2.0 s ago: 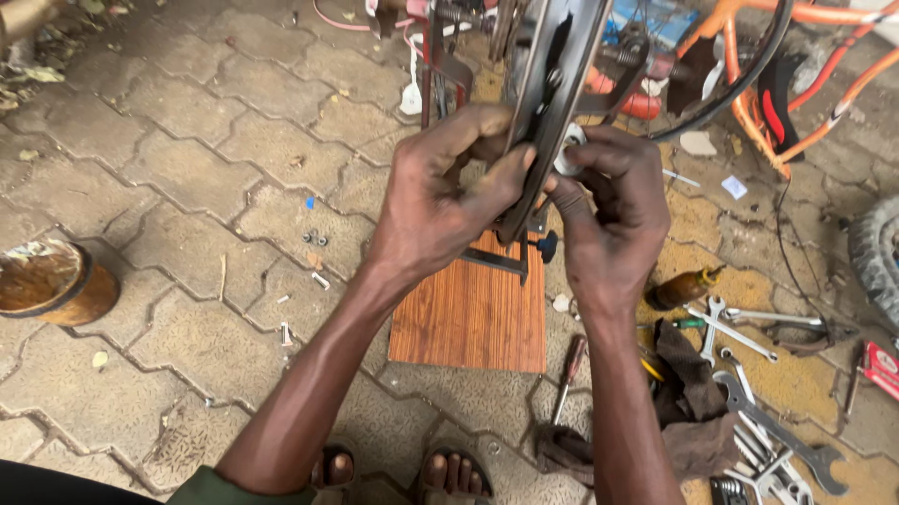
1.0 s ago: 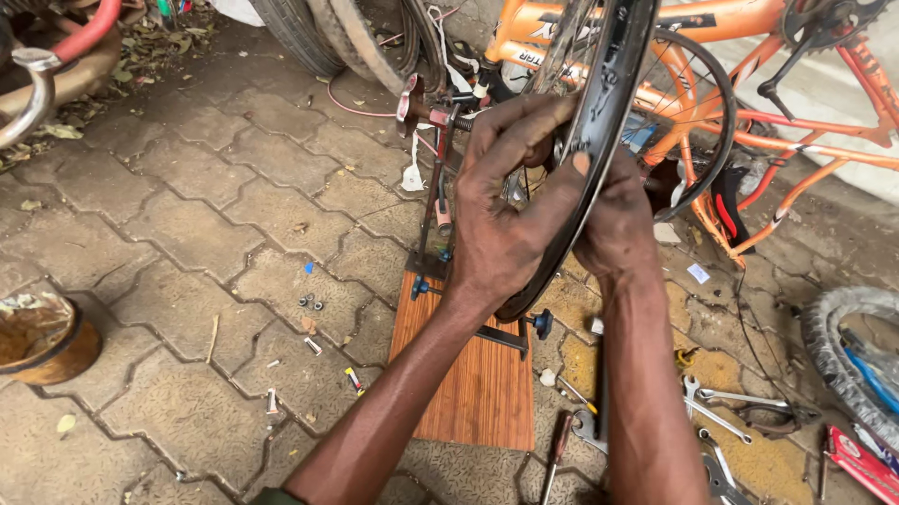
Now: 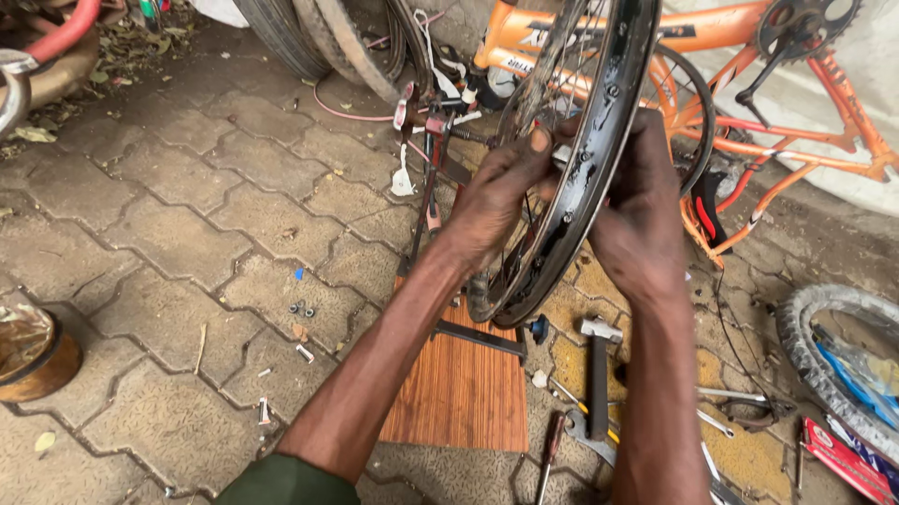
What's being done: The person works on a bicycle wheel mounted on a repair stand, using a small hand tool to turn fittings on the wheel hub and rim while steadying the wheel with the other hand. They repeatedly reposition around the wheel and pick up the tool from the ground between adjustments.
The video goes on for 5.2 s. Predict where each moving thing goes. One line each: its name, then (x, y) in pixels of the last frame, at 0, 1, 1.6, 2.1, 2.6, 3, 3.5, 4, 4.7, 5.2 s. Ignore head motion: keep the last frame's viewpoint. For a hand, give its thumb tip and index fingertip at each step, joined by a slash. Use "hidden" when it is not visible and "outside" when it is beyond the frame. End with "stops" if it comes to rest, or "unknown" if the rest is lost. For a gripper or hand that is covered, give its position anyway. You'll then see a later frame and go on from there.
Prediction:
bicycle wheel with bare metal rim: (582, 147) (579, 146) (585, 143) (592, 144) (589, 148) (587, 157) (589, 157) (590, 155) (580, 171) (579, 173)
left hand: (542, 138)/(567, 159) (569, 291)/(537, 182) (579, 251)/(556, 136) (613, 202)/(578, 88) (610, 209)/(575, 109) (606, 211)/(562, 112) (614, 204)/(576, 111) (620, 211)/(577, 117) (555, 128)/(592, 156) (563, 130)/(572, 161)
right hand: (551, 176)/(576, 125) (568, 163)/(595, 156) (584, 121)/(600, 106) (593, 187)/(599, 162) (600, 181)/(627, 138) (606, 191)/(637, 153) (592, 182)/(594, 159) (593, 165)/(601, 130) (570, 180)/(589, 136) (571, 183)/(576, 131)

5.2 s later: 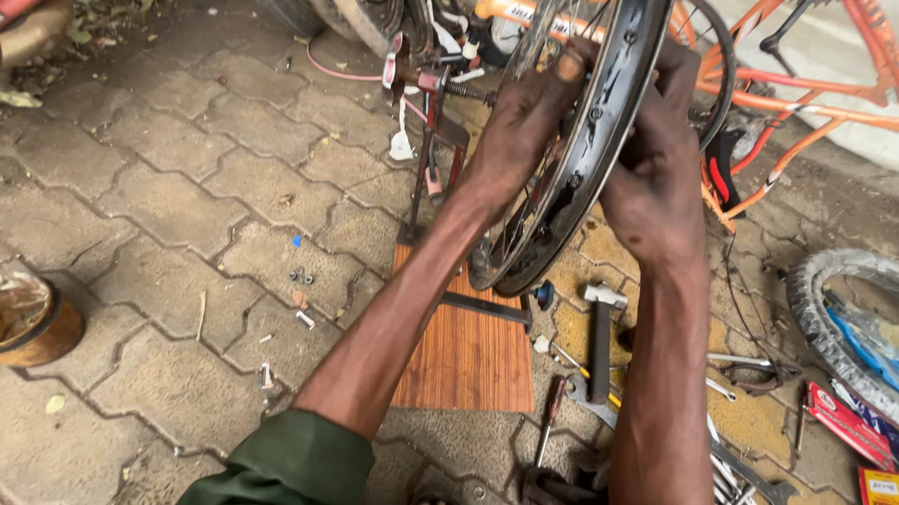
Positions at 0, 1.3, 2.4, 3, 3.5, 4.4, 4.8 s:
bicycle wheel with bare metal rim: (583, 123) (584, 109) (593, 106) (585, 129) (581, 122) (577, 124) (577, 130)
left hand: (567, 75)/(576, 113) (576, 183)/(559, 135) (584, 152)/(558, 76) (559, 94)/(580, 130) (542, 106)/(574, 117) (546, 98)/(557, 88) (641, 68)/(633, 6)
right hand: (573, 134)/(580, 72) (625, 114)/(634, 123) (578, 128)/(590, 93) (578, 155)/(584, 85) (565, 147)/(580, 92) (584, 138)/(588, 137) (582, 168)/(579, 108)

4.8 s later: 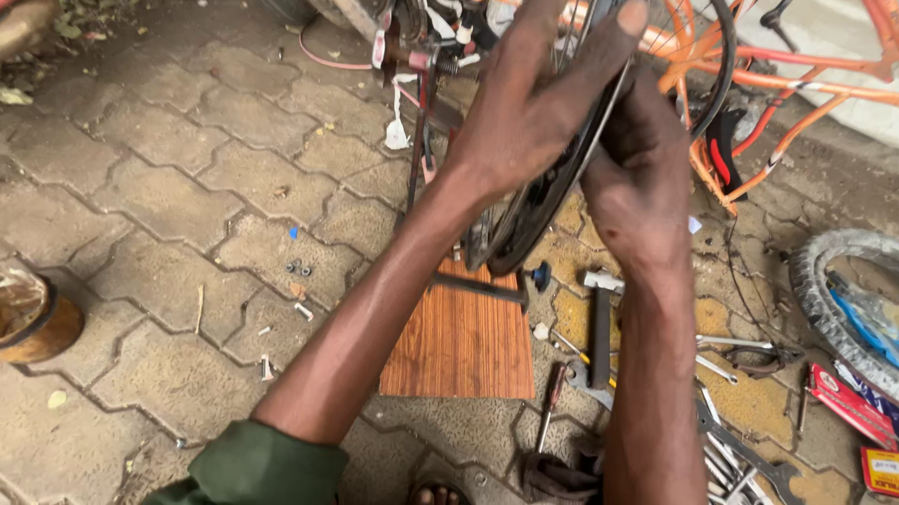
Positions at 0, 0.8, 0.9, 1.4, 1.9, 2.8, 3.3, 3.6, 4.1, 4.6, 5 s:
bicycle wheel with bare metal rim: (565, 105) (534, 180) (526, 184) (530, 192) (530, 193) (526, 187) (545, 194) (536, 188) (536, 190) (527, 195) (539, 202)
round silver spoke wrench: hidden hidden hidden hidden hidden hidden hidden (598, 252) (570, 276) (587, 279) (594, 282)
left hand: (628, 35)/outside (453, 151)/(485, 193) (437, 159)/(469, 202) (517, 220)/(483, 223) (526, 224)/(485, 233) (508, 249)/(479, 260) (534, 198)/(547, 169) (518, 233)/(526, 206) (503, 251)/(513, 230) (445, 171)/(471, 176) (511, 224)/(494, 212)
right hand: (572, 145)/(567, 82) (631, 138)/(637, 129) (633, 136)/(636, 131) (636, 138)/(645, 135) (634, 137)/(643, 138) (632, 137)/(646, 137) (638, 146)/(651, 138) (585, 259)/(576, 252) (567, 281)/(556, 280) (579, 283)/(569, 281) (580, 289)/(574, 283)

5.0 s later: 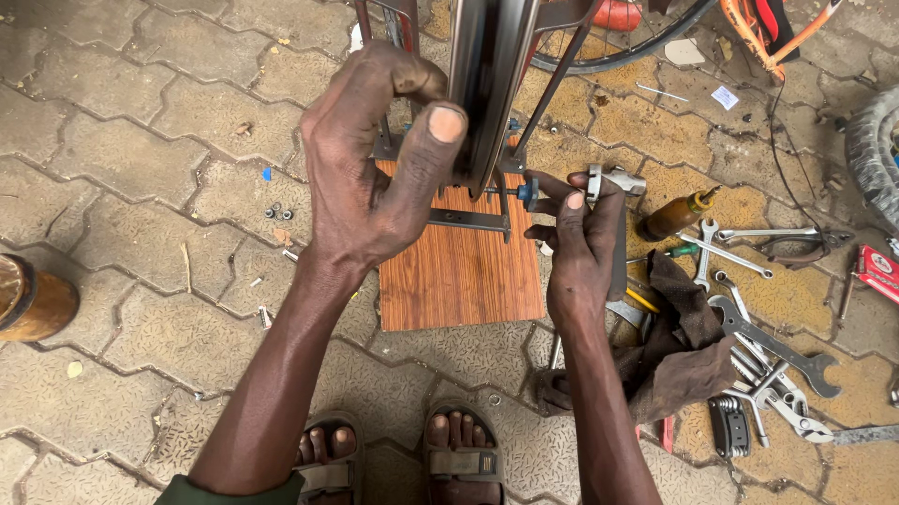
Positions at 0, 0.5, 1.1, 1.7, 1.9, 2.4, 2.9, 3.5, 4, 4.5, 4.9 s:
bicycle wheel with bare metal rim: (490, 81) (491, 84) (478, 78) (483, 76) (481, 73) (487, 51) outside outside outside outside outside
round silver spoke wrench: (594, 182) (576, 193) (557, 201) (561, 196) (573, 188) (557, 156) (556, 114) hidden hidden hidden outside
left hand: (450, 119)/(438, 107) (465, 112)/(445, 103) (459, 133)/(434, 168) (463, 164)/(449, 182) (461, 177)/(445, 191) (450, 159)/(447, 146) (478, 157)/(469, 115) outside outside outside outside
right hand: (578, 193)/(572, 186) (568, 196)/(555, 200) (554, 204)/(541, 213) (556, 209)/(551, 206) (561, 203)/(562, 196) (539, 175)/(575, 128) (528, 150)/(582, 76) outside outside outside outside

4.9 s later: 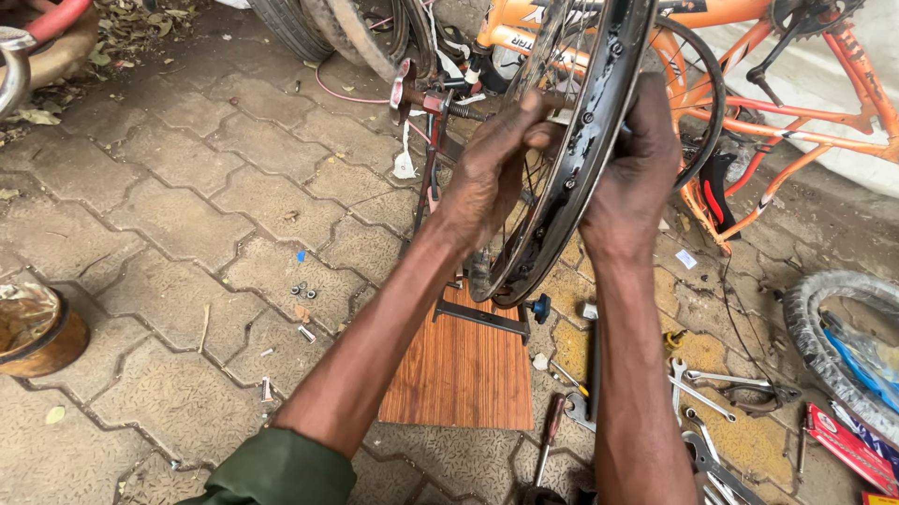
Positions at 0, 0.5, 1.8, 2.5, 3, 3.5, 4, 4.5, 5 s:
bicycle wheel with bare metal rim: (576, 137) (570, 140) (589, 123) (573, 132) (575, 142) (570, 146) (582, 136) (580, 145) (577, 148)
left hand: (525, 102)/(571, 119) (526, 117)/(540, 132) (568, 136)/(549, 90) (561, 99)/(599, 123) (533, 111)/(569, 118) (529, 176)/(506, 98) (587, 191)/(546, 102) (597, 193)/(549, 98) (578, 103)/(590, 56)
right hand: (560, 121)/(582, 112) (561, 122)/(579, 82) (569, 130)/(590, 99) (569, 143)/(579, 92) (550, 135)/(603, 139) (578, 139)/(588, 134) (589, 159)/(583, 136) (587, 133)/(610, 112) (608, 154)/(600, 132)

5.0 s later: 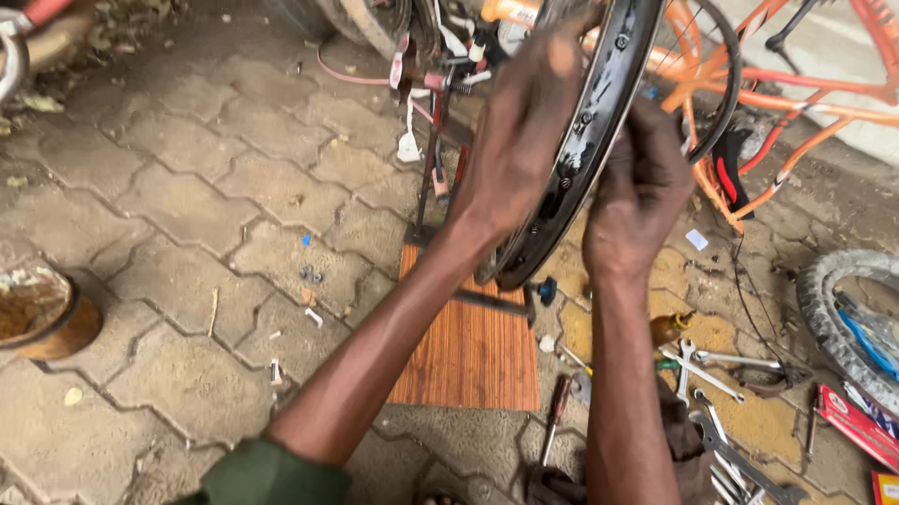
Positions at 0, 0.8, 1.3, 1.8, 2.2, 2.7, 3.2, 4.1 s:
bicycle wheel with bare metal rim: (583, 119) (594, 101) (589, 109) (583, 112) (587, 112) (581, 115) (584, 126) (558, 203)
round silver spoke wrench: hidden hidden (572, 90) (568, 101) (557, 118) (565, 100) (593, 177) (629, 277)
left hand: (584, 69)/(598, 20) (583, 117)/(572, 55) (572, 109)/(547, 49) (546, 84)/(581, 113) (500, 87)/(567, 114) (536, 81)/(562, 123) (606, 134)/(592, 90) (556, 185)/(560, 167)
right hand: (616, 126)/(608, 103) (585, 98)/(594, 78) (573, 94)/(591, 68) (577, 126)/(587, 83) (545, 114)/(586, 78) (579, 135)/(583, 137) (597, 155)/(591, 139) (619, 294)/(626, 259)

